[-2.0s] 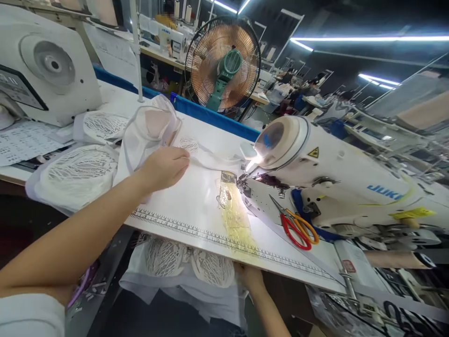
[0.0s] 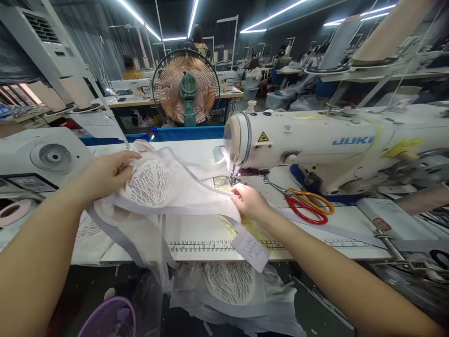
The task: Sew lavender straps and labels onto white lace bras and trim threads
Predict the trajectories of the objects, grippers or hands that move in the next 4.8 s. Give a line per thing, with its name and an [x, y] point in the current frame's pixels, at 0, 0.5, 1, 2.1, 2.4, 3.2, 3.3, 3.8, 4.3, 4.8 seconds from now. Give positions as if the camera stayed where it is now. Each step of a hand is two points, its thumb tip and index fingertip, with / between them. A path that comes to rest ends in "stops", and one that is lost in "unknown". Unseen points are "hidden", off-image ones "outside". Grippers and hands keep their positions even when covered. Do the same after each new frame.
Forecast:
white lace bra with lavender band and label: [151, 194] [165, 183] [168, 181] [168, 176] [169, 176] [165, 180] stops
left hand: [129, 167]/[136, 160] [221, 199]/[227, 202] [228, 202]/[228, 201] [228, 204]/[233, 195] [228, 203]/[235, 195] [228, 210]/[229, 199] [229, 207]/[229, 197] [233, 200]/[230, 200] [232, 202]/[233, 196] [233, 204]/[228, 200]
right hand: [233, 195]/[231, 196] [235, 195]/[234, 199] [259, 226]/[254, 227] [255, 198]/[246, 201] [251, 193]/[242, 197] [250, 219]/[243, 216] [248, 232]/[237, 219] [244, 222]/[237, 210] [247, 224]/[239, 216] [249, 231]/[239, 220]

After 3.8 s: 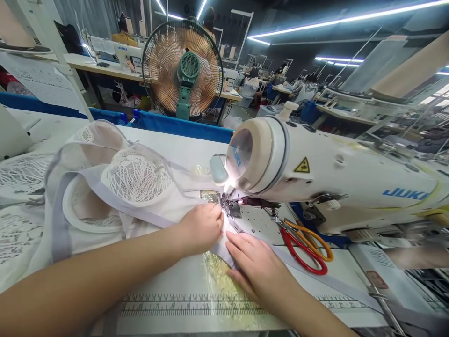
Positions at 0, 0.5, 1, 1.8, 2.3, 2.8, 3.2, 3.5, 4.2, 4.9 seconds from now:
white lace bra with lavender band and label: [130, 192] [132, 189] [130, 190] [131, 190] [132, 190] [132, 189] [130, 190] [132, 191] [132, 187] [136, 186]
left hand: [221, 229]/[217, 225] [221, 231]/[222, 220] [221, 235]/[215, 226] [225, 227]/[220, 216] [219, 232]/[217, 221] [218, 240]/[220, 227] [222, 241]/[223, 222] [222, 243]/[223, 223] [220, 233]/[224, 213] [209, 244]/[217, 240]
right hand: [233, 266]/[225, 245] [238, 271]/[228, 254] [240, 284]/[227, 263] [238, 275]/[226, 256] [237, 283]/[227, 261] [243, 284]/[231, 264] [242, 280]/[229, 262] [241, 283]/[228, 263] [243, 280]/[230, 258] [256, 318]/[237, 281]

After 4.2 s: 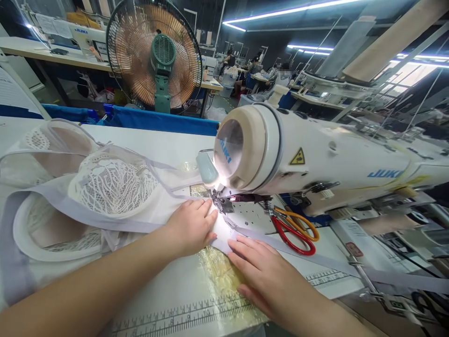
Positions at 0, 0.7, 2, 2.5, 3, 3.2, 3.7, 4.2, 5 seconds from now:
white lace bra with lavender band and label: [109, 198] [112, 197] [116, 197] [113, 199] [114, 191] [115, 189] [117, 191] [118, 195] [122, 187]
left hand: [214, 233]/[216, 212] [204, 248]/[211, 241] [209, 229]/[213, 214] [213, 225]/[209, 218] [211, 223]/[209, 220] [210, 224]/[207, 218] [212, 232]/[206, 223] [212, 236]/[208, 226] [207, 220]/[212, 221]
right hand: [242, 279]/[226, 258] [259, 318]/[236, 283] [247, 252]/[233, 255] [258, 234]/[241, 225] [239, 234]/[221, 231] [243, 235]/[222, 226] [241, 238]/[220, 229] [249, 240]/[226, 231] [251, 226]/[238, 220]

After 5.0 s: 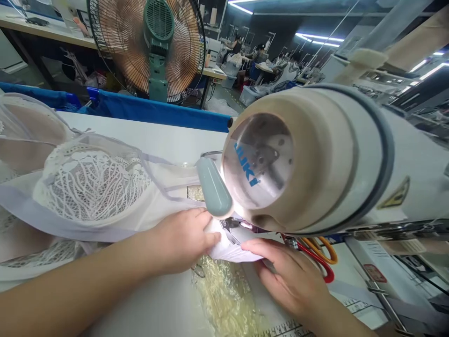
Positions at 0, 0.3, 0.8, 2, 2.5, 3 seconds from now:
left hand: [207, 242]/[213, 241] [210, 241]/[215, 238] [216, 225]/[212, 228] [209, 235]/[202, 220] [204, 232]/[200, 238] [198, 234]/[195, 242]
right hand: [264, 255]/[247, 246] [267, 256]/[246, 249] [269, 257]/[247, 254] [265, 270]/[244, 268] [266, 274]/[246, 268] [258, 276]/[238, 273]

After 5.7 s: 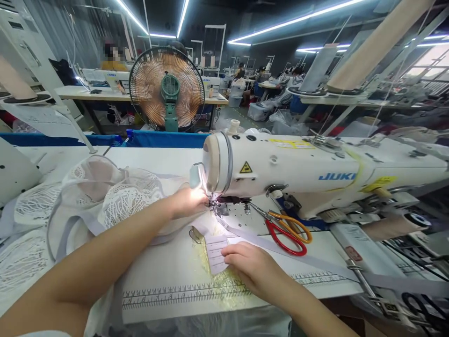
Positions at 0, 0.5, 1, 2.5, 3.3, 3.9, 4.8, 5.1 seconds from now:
red-handled scissors: [281, 233] [281, 233] [276, 229] [254, 210] [246, 212] stops
orange-handled scissors: [293, 226] [293, 226] [286, 218] [266, 207] [261, 212] stops
small metal thread snips: hidden hidden hidden [275, 214] [264, 240] [198, 211] [198, 229] [200, 261]
left hand: [200, 206]/[203, 208] [196, 199]/[193, 204] [192, 209]/[199, 206] [188, 211]/[190, 212] [189, 202]/[190, 206] [187, 222]/[195, 213] [199, 190]/[203, 185] [190, 213]/[187, 216]
right hand: [236, 263]/[225, 267] [223, 248]/[217, 253] [293, 230]/[285, 231] [276, 215]/[276, 217] [259, 238]/[259, 245] [198, 214]/[195, 208] [205, 234]/[197, 228] [210, 263]/[200, 263]

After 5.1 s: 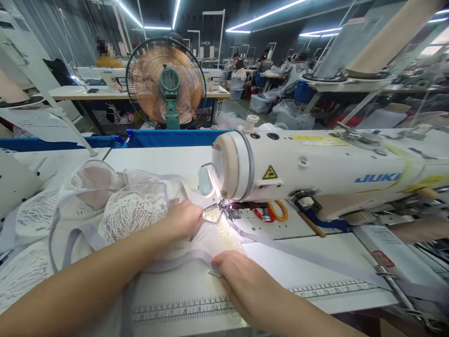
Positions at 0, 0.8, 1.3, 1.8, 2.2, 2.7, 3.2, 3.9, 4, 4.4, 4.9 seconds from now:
white lace bra with lavender band and label: [130, 220] [127, 229] [133, 223] [135, 223] [137, 224] [136, 222] stops
small metal thread snips: [215, 273] [209, 231] [212, 232] [206, 215] [205, 218] [205, 217] [205, 217] [212, 217] [209, 217] [205, 216] [209, 218]
left hand: [199, 218]/[196, 221] [196, 241]/[202, 220] [202, 247]/[206, 220] unknown
right hand: [226, 276]/[215, 275] [215, 232]/[206, 227] [217, 232]/[208, 226] [211, 216]/[211, 222] [211, 217]/[204, 214] [210, 217]/[204, 213] [212, 217]/[205, 213] [220, 224]/[212, 220] [217, 221]/[208, 216] [210, 216]/[205, 215] [219, 221]/[211, 221]

